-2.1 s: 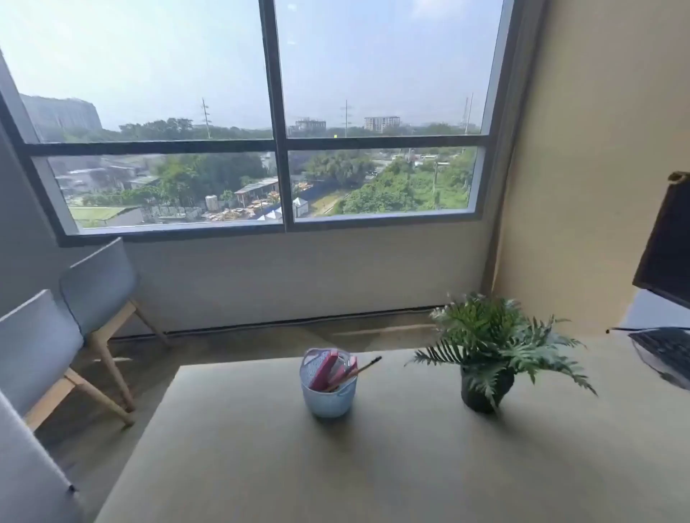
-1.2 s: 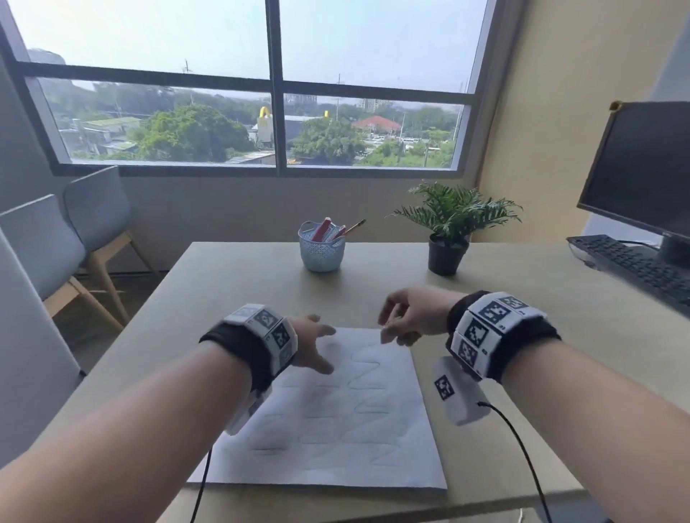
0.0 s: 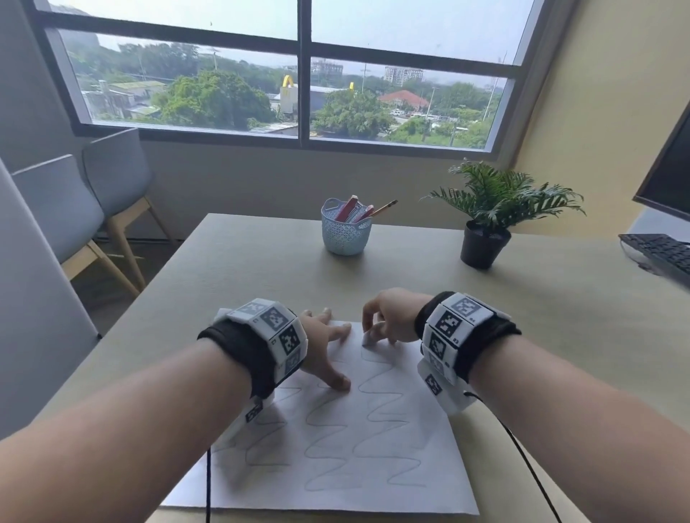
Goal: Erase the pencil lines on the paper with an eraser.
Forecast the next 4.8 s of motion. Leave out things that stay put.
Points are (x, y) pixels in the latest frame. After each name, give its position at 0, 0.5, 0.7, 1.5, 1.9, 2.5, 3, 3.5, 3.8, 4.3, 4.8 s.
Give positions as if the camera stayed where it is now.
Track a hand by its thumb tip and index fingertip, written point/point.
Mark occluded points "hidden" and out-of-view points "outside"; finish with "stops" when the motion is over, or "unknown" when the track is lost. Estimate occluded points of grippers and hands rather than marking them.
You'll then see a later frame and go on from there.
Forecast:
small white eraser: (368, 343) (374, 350) (374, 345) (381, 343) (389, 339) (381, 345) (369, 352) (371, 362) (374, 354) (378, 363) (383, 373)
right hand: (365, 338)/(365, 331) (369, 349)/(370, 340) (370, 343)/(370, 335) (379, 339)/(377, 334) (385, 339)/(385, 332) (377, 343)/(380, 334) (364, 350)/(370, 341) (366, 360)/(369, 353) (370, 353)/(373, 345) (373, 359)/(376, 354) (378, 371)/(380, 362)

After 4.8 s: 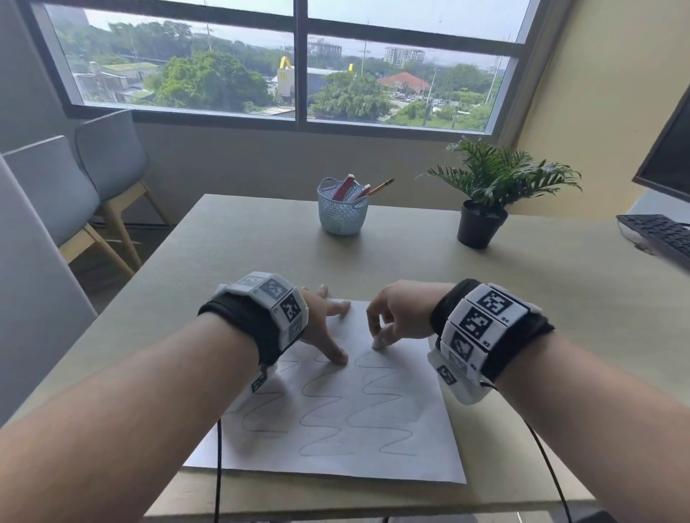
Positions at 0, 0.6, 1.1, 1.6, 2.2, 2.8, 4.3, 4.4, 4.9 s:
small white eraser: (377, 346) (385, 332) (393, 340) (387, 354) (378, 338) (375, 357) (362, 361) (357, 373) (363, 357)
left hand: (349, 361)/(349, 299) (350, 361)/(349, 298) (349, 360)/(349, 300) (351, 359)/(346, 297) (347, 374)/(345, 302) stops
right hand: (372, 344)/(375, 337) (381, 332)/(385, 321) (391, 338)/(391, 330) (384, 348)/(386, 343) (373, 336)/(378, 328) (370, 353)/(374, 346) (357, 352)/(361, 344) (354, 365)/(358, 355) (357, 358)/(364, 347)

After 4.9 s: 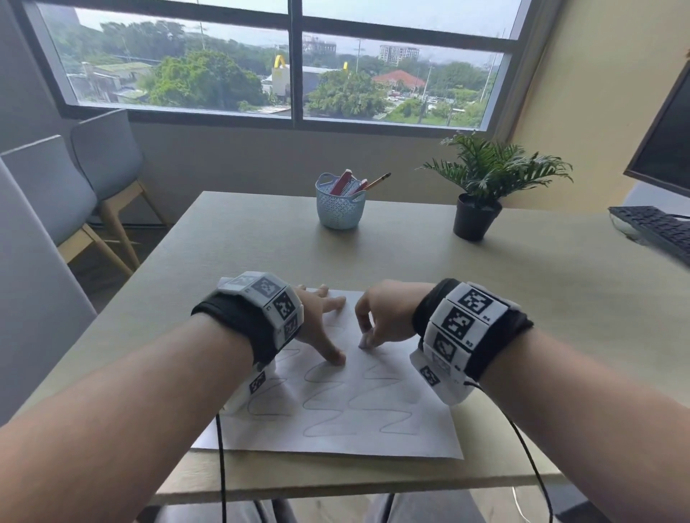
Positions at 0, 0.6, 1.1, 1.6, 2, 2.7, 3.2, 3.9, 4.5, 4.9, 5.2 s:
small white eraser: (363, 344) (367, 357) (371, 362) (375, 347) (380, 345) (387, 356) (392, 345) (397, 358) (371, 382) (372, 371) (367, 380)
right hand: (357, 346)/(364, 335) (361, 353)/(363, 344) (365, 360)/(370, 350) (370, 349)/(375, 338) (374, 345)/(379, 335) (382, 354)/(386, 343) (388, 348)/(395, 338) (392, 360)/(400, 349) (365, 378)/(372, 370) (369, 363)/(373, 361) (362, 371)/(365, 366)

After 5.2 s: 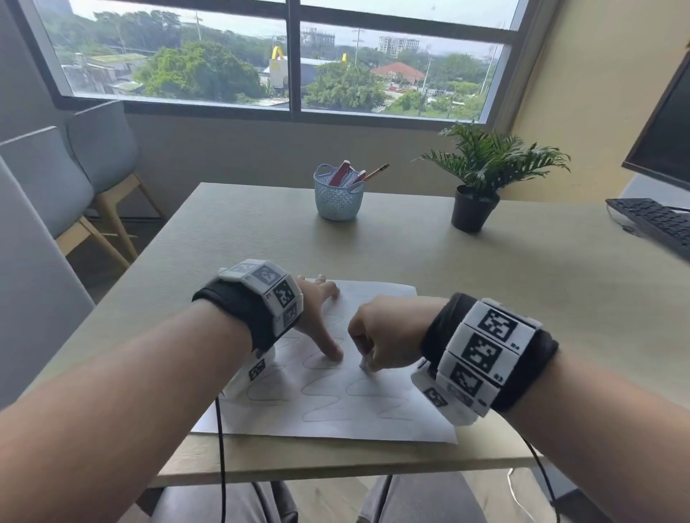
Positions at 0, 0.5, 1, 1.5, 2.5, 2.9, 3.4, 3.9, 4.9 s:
small white eraser: (365, 367) (365, 365) (375, 345) (378, 356) (388, 370) (392, 369) (397, 357) (377, 368) (372, 352)
white paper sheet with pencil squiggles: (327, 349) (327, 349) (327, 349) (327, 349) (327, 349) (327, 349) (327, 349) (327, 349) (319, 334)
right hand: (360, 359)/(364, 354) (361, 359)/(367, 352) (368, 347)/(375, 337) (374, 354)/(380, 347) (383, 367)/(388, 357) (386, 370)/(394, 358) (393, 360)/(400, 349) (368, 362)/(375, 352) (370, 340)/(372, 343)

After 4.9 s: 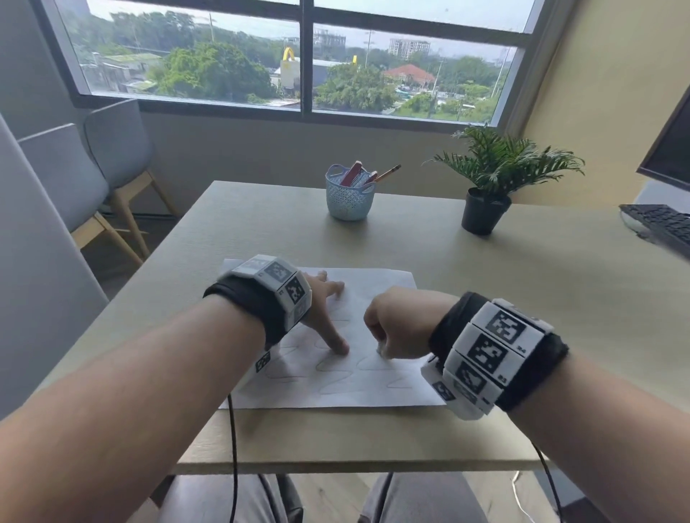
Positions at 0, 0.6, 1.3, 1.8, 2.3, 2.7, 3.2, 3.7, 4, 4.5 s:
small white eraser: (382, 350) (377, 344) (371, 348) (365, 358) (356, 380) (364, 378) (373, 360) (382, 375) (384, 360) (393, 376)
right hand: (380, 339)/(381, 341) (371, 337)/(377, 333) (364, 347)/(374, 339) (361, 345)/(364, 344) (351, 372)/(357, 365) (357, 374)/(367, 365) (367, 357)/(374, 352) (375, 368)/(382, 363) (379, 357)/(385, 350) (388, 372)/(395, 364)

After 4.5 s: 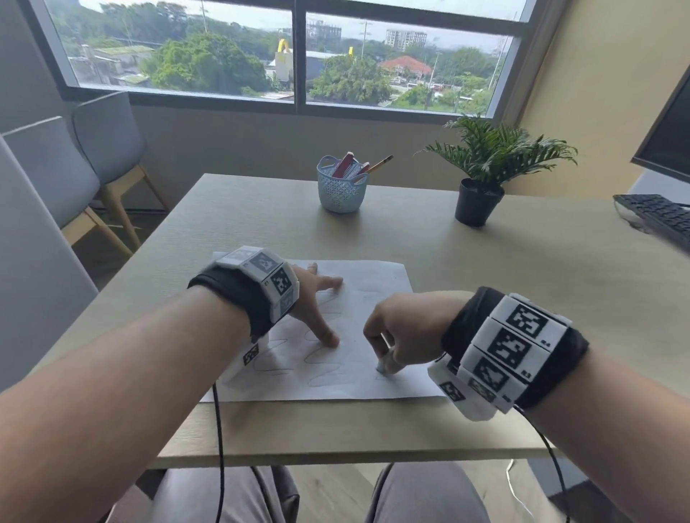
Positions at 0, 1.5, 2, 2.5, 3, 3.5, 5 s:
small white eraser: (383, 368) (406, 367) (397, 362) (391, 353) (387, 363) (382, 377) (406, 380)
left hand: (338, 345)/(342, 276) (338, 345)/(342, 277) (341, 345)/(348, 289) (341, 352)/(348, 284) stops
right hand: (377, 363)/(384, 355) (401, 365)/(409, 355) (392, 362)/(399, 353) (385, 352)/(392, 344) (382, 358)/(387, 355) (376, 369)/(382, 364) (399, 378)/(408, 369)

